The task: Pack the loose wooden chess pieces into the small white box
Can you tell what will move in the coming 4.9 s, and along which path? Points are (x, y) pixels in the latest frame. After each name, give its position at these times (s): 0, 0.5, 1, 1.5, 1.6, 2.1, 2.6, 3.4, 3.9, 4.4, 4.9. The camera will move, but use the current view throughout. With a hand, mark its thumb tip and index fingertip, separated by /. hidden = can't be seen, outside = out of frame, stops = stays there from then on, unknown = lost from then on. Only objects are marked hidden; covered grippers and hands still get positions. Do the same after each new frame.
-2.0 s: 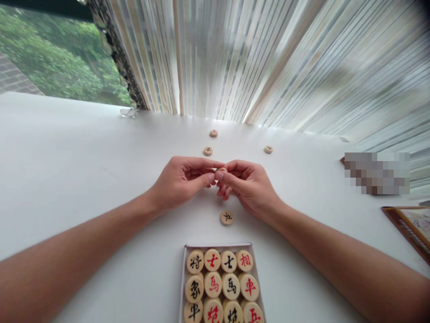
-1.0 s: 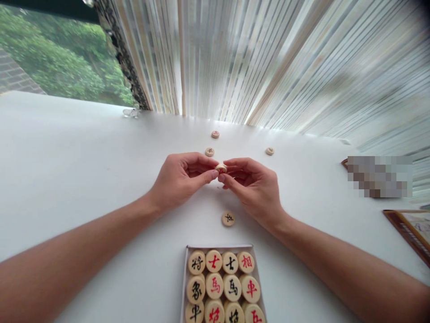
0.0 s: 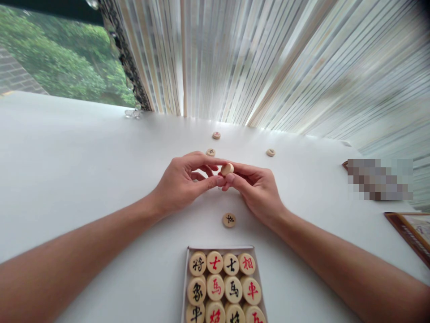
round wooden chess piece with red character: (227, 170) (225, 175) (224, 177) (224, 178) (224, 177) (225, 176) (220, 173) (217, 177) (216, 183) (230, 178) outside
left hand: (227, 181)/(228, 165) (226, 182)/(227, 172) (224, 186)/(228, 176) (223, 187)/(227, 178) (224, 185)/(226, 175) (222, 183)/(228, 173) (222, 178)/(222, 168) (218, 176)/(218, 165) (215, 175)/(219, 167) (213, 166)/(219, 164) (214, 169)/(219, 165)
right hand: (221, 178)/(217, 167) (222, 179)/(216, 165) (221, 179)/(218, 176) (222, 178)/(220, 178) (223, 176)/(218, 175) (220, 178)/(217, 175) (224, 175)/(216, 169) (214, 187)/(214, 172) (211, 188)/(216, 181) (222, 183)/(233, 179) outside

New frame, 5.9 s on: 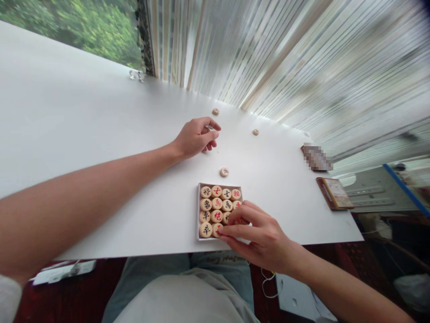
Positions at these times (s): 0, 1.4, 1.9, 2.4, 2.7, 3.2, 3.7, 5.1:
round wooden chess piece with black character: (210, 124) (210, 124) (210, 124) (209, 126) (212, 132) (217, 143) (224, 142) (224, 141)
left hand: (217, 135)/(220, 132) (221, 147)/(219, 147) (200, 118)/(198, 119) (209, 139)/(212, 127) (211, 138)/(212, 140) (225, 144)/(220, 141) (232, 142)/(224, 144) (231, 143)/(226, 140)
right hand: (225, 236)/(220, 234) (227, 146)/(222, 145) (228, 140)/(223, 141) (226, 143)/(222, 143) (226, 143)/(222, 143) (223, 142)/(219, 146) (228, 143)/(222, 146) (228, 144)/(222, 139)

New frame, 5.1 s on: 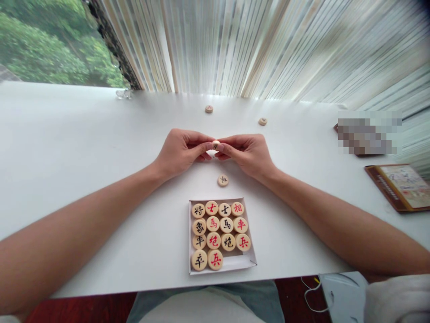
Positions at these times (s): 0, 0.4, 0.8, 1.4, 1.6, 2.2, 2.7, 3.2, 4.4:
left hand: (221, 147)/(219, 143) (220, 150)/(220, 142) (223, 147)/(220, 143) (222, 146)/(219, 145) (220, 146)/(219, 143) (217, 147)/(217, 145) (218, 148)/(219, 146) (217, 150)/(219, 142) (218, 159)/(223, 148)
right hand: (216, 150)/(213, 143) (216, 150)/(213, 144) (217, 146)/(214, 148) (216, 149)/(212, 149) (215, 150)/(211, 147) (213, 154)/(213, 148) (214, 149)/(213, 149) (212, 157)/(213, 146) (210, 156)/(215, 158)

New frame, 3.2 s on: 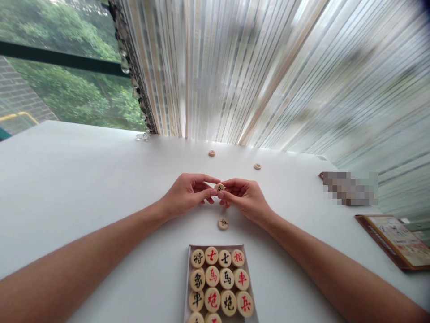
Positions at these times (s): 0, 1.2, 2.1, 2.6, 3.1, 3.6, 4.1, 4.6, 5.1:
round wooden chess piece with black character: (220, 188) (218, 193) (218, 187) (219, 188) (219, 189) (219, 188) (219, 187) (221, 198) (220, 194)
left hand: (221, 193)/(222, 185) (222, 202)/(226, 191) (221, 192)/(220, 186) (221, 192)/(220, 185) (220, 197)/(222, 184) (221, 197)/(221, 184) (220, 194)/(219, 188) (222, 204)/(225, 196) (223, 203)/(224, 191)
right hand: (216, 201)/(217, 189) (215, 200)/(218, 199) (217, 201)/(221, 187) (219, 196)/(220, 186) (219, 196)/(220, 187) (218, 199)/(219, 186) (220, 192)/(218, 197) (213, 207)/(221, 202) (220, 196)/(223, 204)

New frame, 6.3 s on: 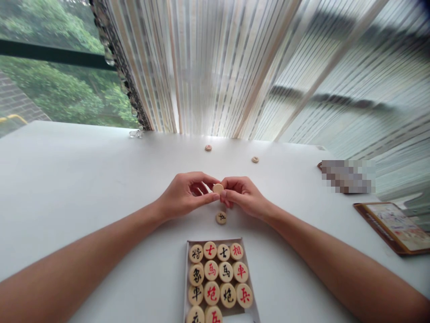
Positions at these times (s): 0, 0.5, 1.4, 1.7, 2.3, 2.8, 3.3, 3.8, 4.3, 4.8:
round wooden chess piece with black character: (218, 188) (215, 187) (220, 194) (240, 223) (240, 316) (233, 316) (233, 313) (229, 312) stops
left hand: (220, 198)/(220, 186) (219, 192)/(215, 185) (213, 194)/(217, 192) (211, 190)/(215, 186) (210, 190)/(216, 185) (210, 190)/(217, 185) (210, 191)/(217, 186) (208, 185)/(213, 181) (198, 168)/(199, 168) (199, 170)/(200, 170)
right hand: (215, 196)/(221, 199) (215, 195)/(213, 187) (217, 205)/(219, 194) (237, 237)/(240, 225) outside/(241, 322) outside outside (258, 262)/(246, 257) (255, 166)/(255, 161) (253, 161)/(253, 161)

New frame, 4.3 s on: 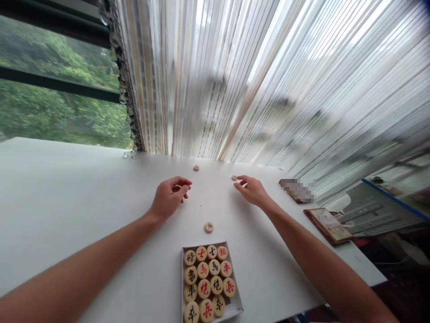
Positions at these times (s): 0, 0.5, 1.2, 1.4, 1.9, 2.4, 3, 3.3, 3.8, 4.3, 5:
round wooden chess piece with black character: (234, 178) (236, 178) (210, 199) stops
left hand: (191, 186)/(192, 186) (192, 187)/(192, 187) (207, 202)/(205, 200) (208, 203)/(206, 202) (208, 202)/(207, 202) (209, 205)/(207, 202) (210, 203)/(212, 197) (210, 204)/(210, 197) (210, 209)/(213, 204) (210, 206)/(212, 199) (211, 205)/(211, 198)
right hand: (236, 183)/(236, 179) (234, 180)/(234, 179) (210, 200)/(207, 196) (210, 202)/(207, 200) (209, 202)/(207, 201) (208, 208)/(208, 201) (210, 201)/(206, 198) (209, 206)/(205, 197) (209, 207)/(208, 205) (210, 209)/(208, 203) (211, 200)/(205, 197)

